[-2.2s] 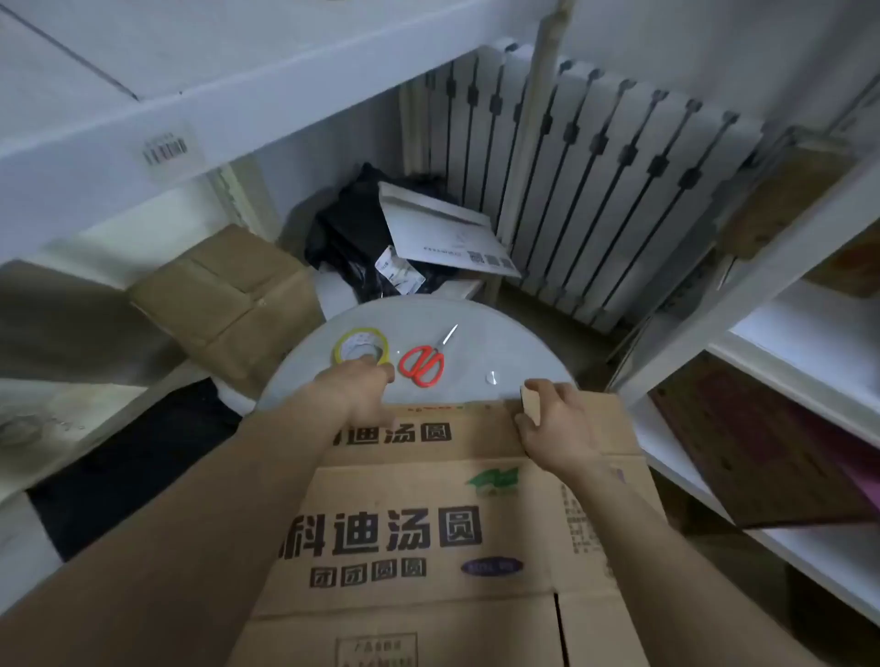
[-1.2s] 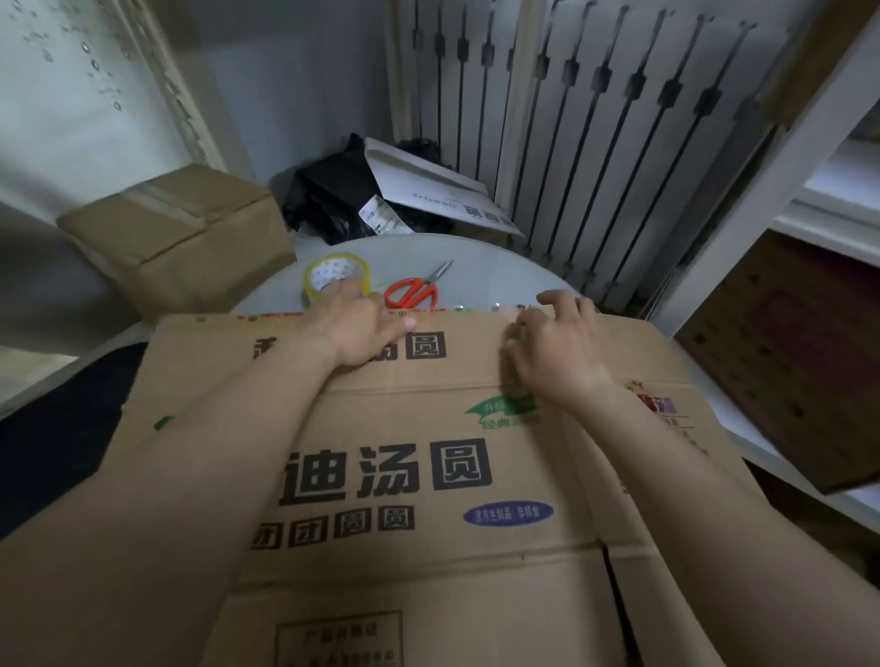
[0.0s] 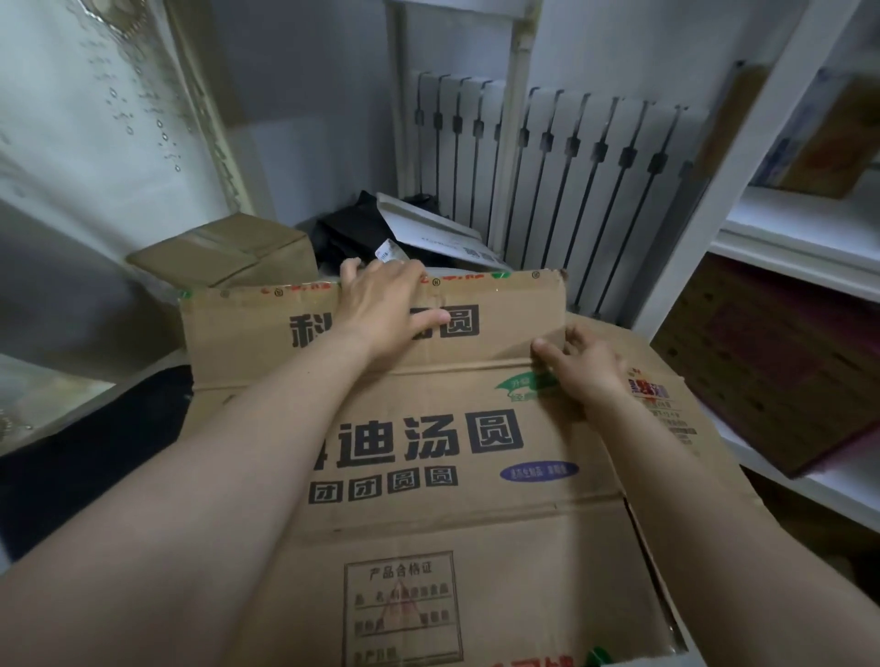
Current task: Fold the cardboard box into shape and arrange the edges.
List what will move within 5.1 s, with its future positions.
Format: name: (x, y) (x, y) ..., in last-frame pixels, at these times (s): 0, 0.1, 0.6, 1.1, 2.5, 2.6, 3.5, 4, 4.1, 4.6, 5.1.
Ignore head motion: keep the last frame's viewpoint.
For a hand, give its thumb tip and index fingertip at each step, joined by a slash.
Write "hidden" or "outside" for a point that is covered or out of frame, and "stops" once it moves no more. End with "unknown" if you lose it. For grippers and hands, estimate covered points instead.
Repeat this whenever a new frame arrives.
printed cardboard box: (433, 461) (433, 454) (423, 437) (412, 438) (399, 309) (401, 328) (344, 371) (322, 380) (314, 383) (335, 378) (440, 358)
left hand: (451, 308)/(421, 281) (452, 305)/(424, 253) (445, 254)/(411, 274) (454, 221)/(393, 257) outside outside (550, 80)/(469, 77) (571, 141)/(463, 134) (570, 150)/(455, 145) (672, 189)/(517, 147) (677, 316)/(520, 265)
right hand: (533, 335)/(546, 335) (538, 326)/(551, 337) (577, 285)/(573, 330) (594, 247)/(592, 299) (822, 104)/(750, 176) (850, 117)/(758, 182) (756, 146)/(714, 191) (654, 119)/(667, 141) (646, 95)/(655, 131) (680, 141)/(669, 141) (726, 152)/(721, 159)

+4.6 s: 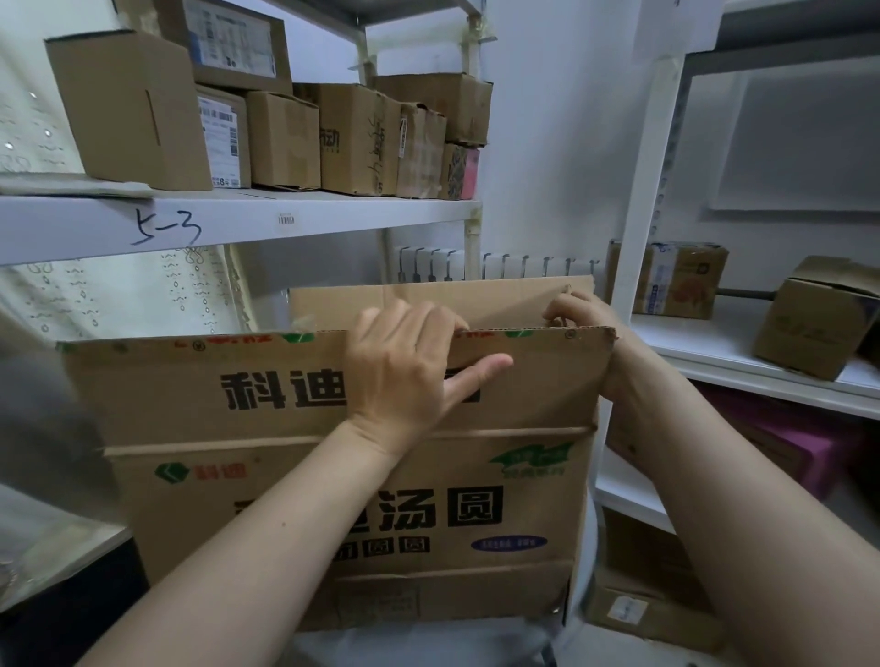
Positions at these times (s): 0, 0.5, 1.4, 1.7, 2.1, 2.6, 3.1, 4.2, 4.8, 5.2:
printed cardboard box: (357, 461) (420, 443) (422, 425) (439, 390) (439, 368) (426, 381) (417, 384) (429, 383) (440, 397) (439, 406)
left hand: (508, 347)/(445, 333) (517, 400)/(451, 384) (516, 289)/(484, 339) (518, 313)/(491, 341) (438, 326)/(425, 335) (288, 364)/(244, 346) (272, 372)/(227, 361) (302, 368)/(292, 347) (345, 402)/(356, 384) (399, 386)/(387, 386)
right hand: (540, 313)/(541, 310) (562, 318)/(574, 316) (538, 307)/(552, 294) (546, 295)/(557, 287) (529, 303)/(560, 309) (525, 350)/(586, 326) (527, 342)/(583, 321) (549, 393)/(557, 344) (539, 416)/(545, 362) (515, 403)/(539, 391)

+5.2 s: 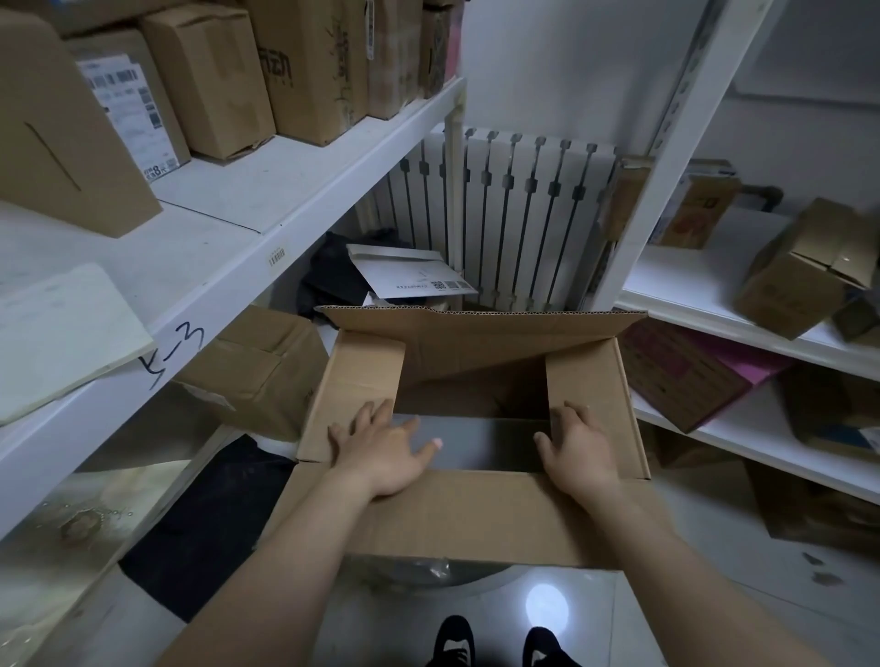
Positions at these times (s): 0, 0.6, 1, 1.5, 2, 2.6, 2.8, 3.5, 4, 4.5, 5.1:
printed cardboard box: (470, 437) (469, 429) (472, 426) (466, 423) stops
left hand: (439, 438)/(417, 412) (463, 437)/(432, 398) (497, 464)/(478, 414) (557, 503)/(546, 445) (556, 525)/(571, 475) (509, 390)/(531, 361) (508, 375)/(506, 360) (469, 394)/(471, 382) (471, 389)/(478, 380) (454, 380)/(458, 375) (444, 387)/(461, 378)
right hand: (537, 432)/(553, 406) (572, 353)/(573, 350) (586, 346)/(582, 292) (596, 351)/(580, 299) (609, 350)/(582, 309) (611, 346)/(590, 326) (607, 357)/(590, 333) (585, 370)/(580, 367) (550, 386)/(542, 376) stops

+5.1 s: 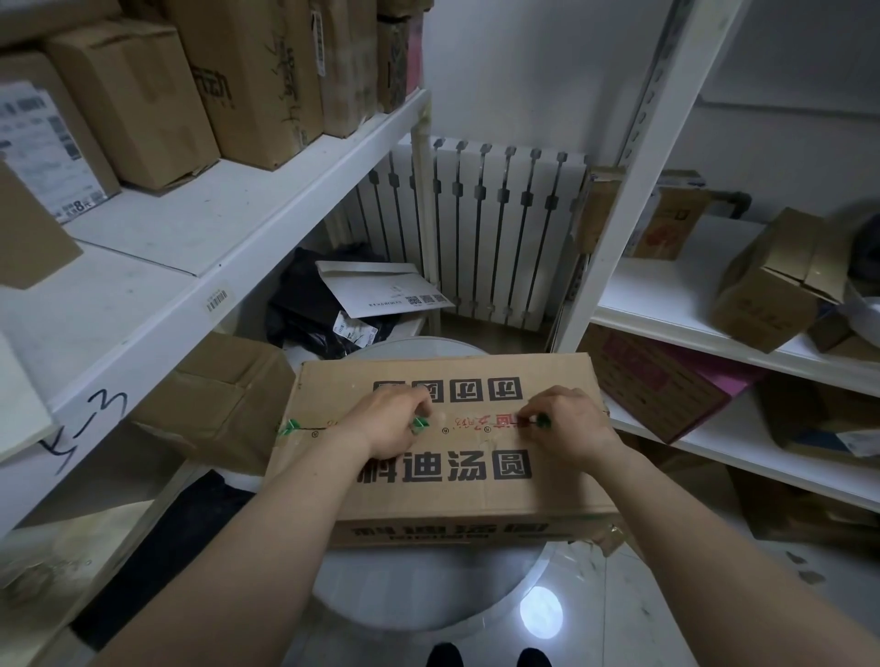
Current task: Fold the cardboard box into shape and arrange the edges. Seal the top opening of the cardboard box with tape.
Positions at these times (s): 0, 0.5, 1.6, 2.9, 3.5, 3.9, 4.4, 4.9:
printed cardboard box: (443, 447) (444, 446) (438, 443) (438, 473) stops
yellow tape roll: hidden hidden hidden (352, 388) (352, 388) (358, 375) (364, 362) (423, 281)
left hand: (412, 428)/(430, 417) (422, 423)/(422, 421) (418, 405)/(376, 356) (395, 424)/(347, 386) (351, 377)/(367, 375) (361, 388)/(374, 383) (369, 376)/(372, 382) (390, 304)/(391, 284)
right hand: (522, 426)/(515, 411) (495, 427)/(487, 406) (499, 422)/(500, 392) (473, 410)/(509, 342) (407, 353)/(408, 341) (407, 354)/(406, 348) (410, 354)/(412, 354) (428, 296)/(415, 281)

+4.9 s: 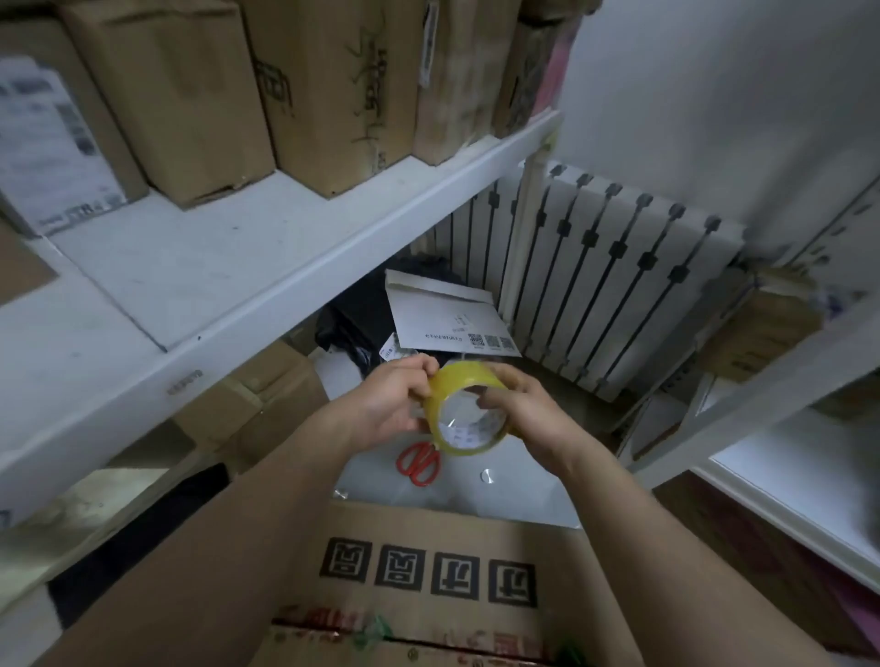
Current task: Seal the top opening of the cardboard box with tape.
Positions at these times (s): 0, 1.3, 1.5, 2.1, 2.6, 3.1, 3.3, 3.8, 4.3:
yellow tape roll: (467, 407) outside outside outside outside outside outside outside outside
left hand: (425, 399)/(431, 379) (432, 508)/(436, 519) (425, 509)/(430, 539) (388, 519)/(402, 526) (397, 570)/(343, 480) (316, 567)/(279, 507) (276, 569)/(231, 524) (208, 582)/(200, 579) (143, 602)/(138, 605)
right hand: (476, 404)/(467, 373) (490, 656)/(490, 636) (481, 617)/(483, 616) (443, 620)/(463, 598) (434, 629)/(462, 633) (383, 635)/(402, 628) (366, 624)/(387, 603) (296, 614)/(381, 630) (242, 661)/(285, 645)

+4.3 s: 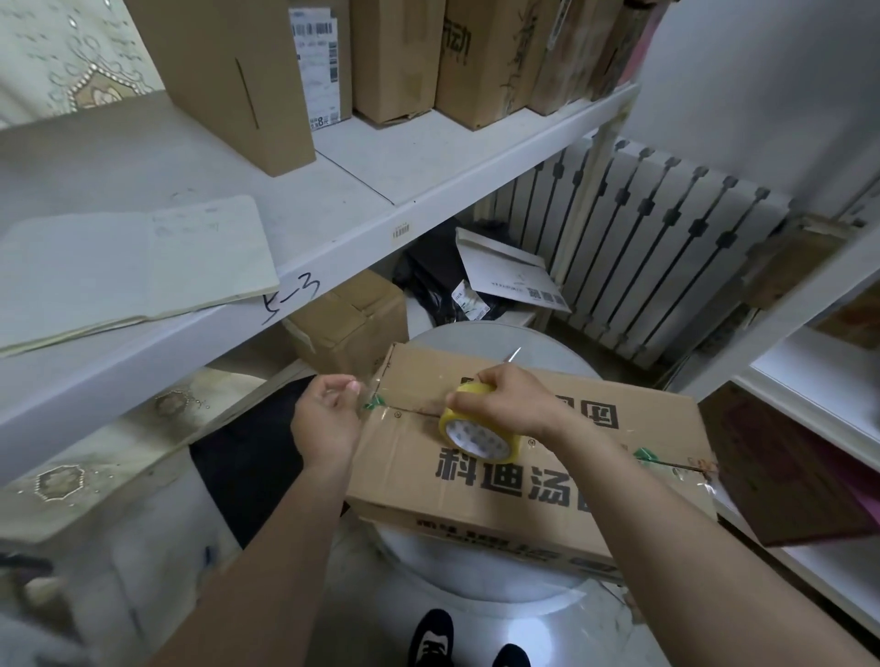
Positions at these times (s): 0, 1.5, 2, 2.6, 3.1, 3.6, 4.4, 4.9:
yellow tape roll: (480, 425) (460, 415) (472, 417) (473, 417) (473, 415) (513, 424) (562, 437) (560, 436)
left hand: (355, 383)/(355, 381) (370, 400)/(355, 398) (372, 421)/(349, 408) (395, 409)/(377, 397) (448, 437)/(435, 377) (455, 442)/(435, 380) (458, 442)/(435, 378) (511, 453)/(498, 385)
right hand: (447, 395)/(464, 401) (417, 396)/(447, 400) (428, 396)/(458, 403) (429, 393)/(464, 404) (459, 392)/(490, 407) (491, 402)/(519, 418) (526, 410)/(561, 428) (547, 413)/(568, 432)

